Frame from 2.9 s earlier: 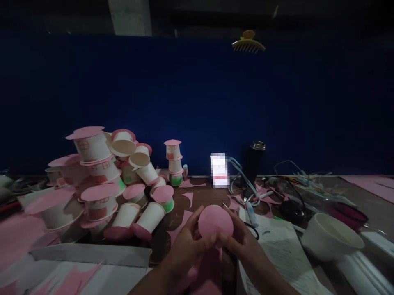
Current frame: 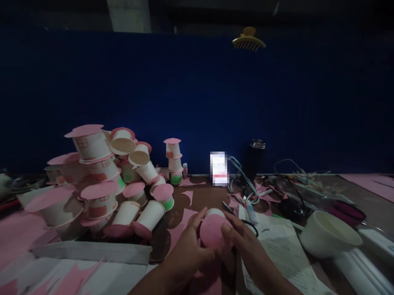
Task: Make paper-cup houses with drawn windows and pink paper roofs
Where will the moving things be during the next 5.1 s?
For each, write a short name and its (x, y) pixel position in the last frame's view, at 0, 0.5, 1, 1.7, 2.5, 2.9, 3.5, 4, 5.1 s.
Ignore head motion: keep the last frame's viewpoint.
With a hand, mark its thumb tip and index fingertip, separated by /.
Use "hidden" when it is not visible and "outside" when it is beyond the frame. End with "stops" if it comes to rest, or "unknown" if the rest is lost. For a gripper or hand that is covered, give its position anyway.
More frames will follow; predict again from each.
paper-cup house with pink roof: (214, 229) (215, 232) (216, 235) (217, 235) (221, 235) (221, 233) (214, 221) stops
left hand: (223, 249)/(205, 207) (222, 255)/(208, 209) (220, 263)/(210, 212) (222, 256)/(209, 210) (210, 225)/(206, 208) (210, 227)/(205, 208) (202, 216)/(200, 206) (208, 223)/(203, 205) (212, 229)/(204, 204)

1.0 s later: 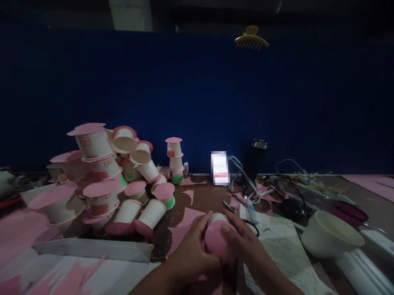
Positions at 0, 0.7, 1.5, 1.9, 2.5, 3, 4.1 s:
paper-cup house with pink roof: (217, 234) (218, 234) (222, 234) (222, 232) (215, 220) stops
left hand: (221, 261)/(211, 211) (223, 255)/(210, 209) (212, 224)/(207, 207) (211, 226)/(206, 207) (203, 215)/(201, 205) (209, 222)/(204, 204) (213, 228)/(205, 203)
right hand: (225, 222)/(222, 210) (224, 221)/(223, 210) (226, 216)/(222, 210) (228, 214)/(220, 211) (227, 216)/(221, 210) (225, 221)/(219, 208) (226, 217)/(220, 209)

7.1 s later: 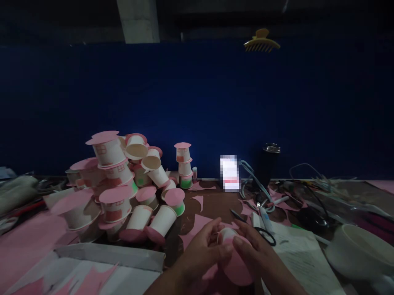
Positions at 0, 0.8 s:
paper-cup house with pink roof: (234, 254) (214, 221)
left hand: (229, 248)/(221, 219) (204, 210)/(200, 198)

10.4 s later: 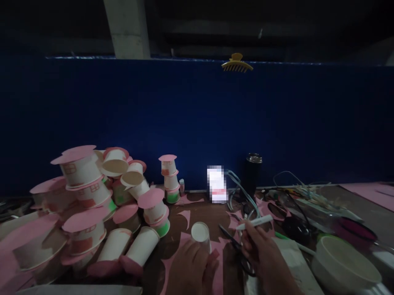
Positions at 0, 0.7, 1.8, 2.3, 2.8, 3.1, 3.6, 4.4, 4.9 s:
plain white paper cup: (201, 236) (200, 239) (201, 239) (209, 236) (214, 233) (215, 231) (195, 224) (207, 231) (209, 232)
white marker pen: (254, 223) (254, 232) (241, 269) (234, 273) (244, 272) (244, 272) (236, 274) (241, 280) (244, 260)
left hand: (212, 259)/(214, 255) (204, 245)/(184, 218) (201, 235)/(199, 226) (193, 234)/(201, 225) (194, 240)/(196, 272) (230, 261)/(227, 254) (203, 240)/(206, 261) (209, 245)/(210, 255) (203, 242)/(205, 244)
right hand: (241, 224)/(242, 237) (237, 229)/(233, 226) (223, 261)/(223, 242) (224, 258)/(219, 263) (234, 255)/(228, 251) (235, 261)/(231, 251) (228, 262)/(222, 250) (229, 264)/(221, 245) unknown

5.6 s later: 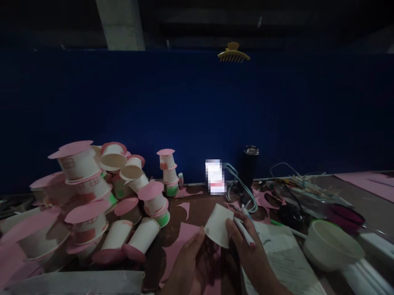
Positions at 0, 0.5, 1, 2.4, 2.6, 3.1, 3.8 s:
plain white paper cup: (219, 225) (208, 222) stops
white marker pen: (244, 232) (249, 241) (241, 246) (240, 242) stops
left hand: (207, 230)/(211, 232) (205, 232)/(206, 237) (209, 233)/(210, 239) (214, 236)/(219, 238) (214, 236)/(218, 239) (214, 236)/(219, 241) (215, 237)/(219, 245)
right hand: (229, 221)/(230, 215) (235, 231)/(232, 210) (225, 240)/(221, 231) (224, 237)/(220, 233) (223, 236)/(220, 233) (223, 238)/(220, 235) (222, 239)/(218, 237)

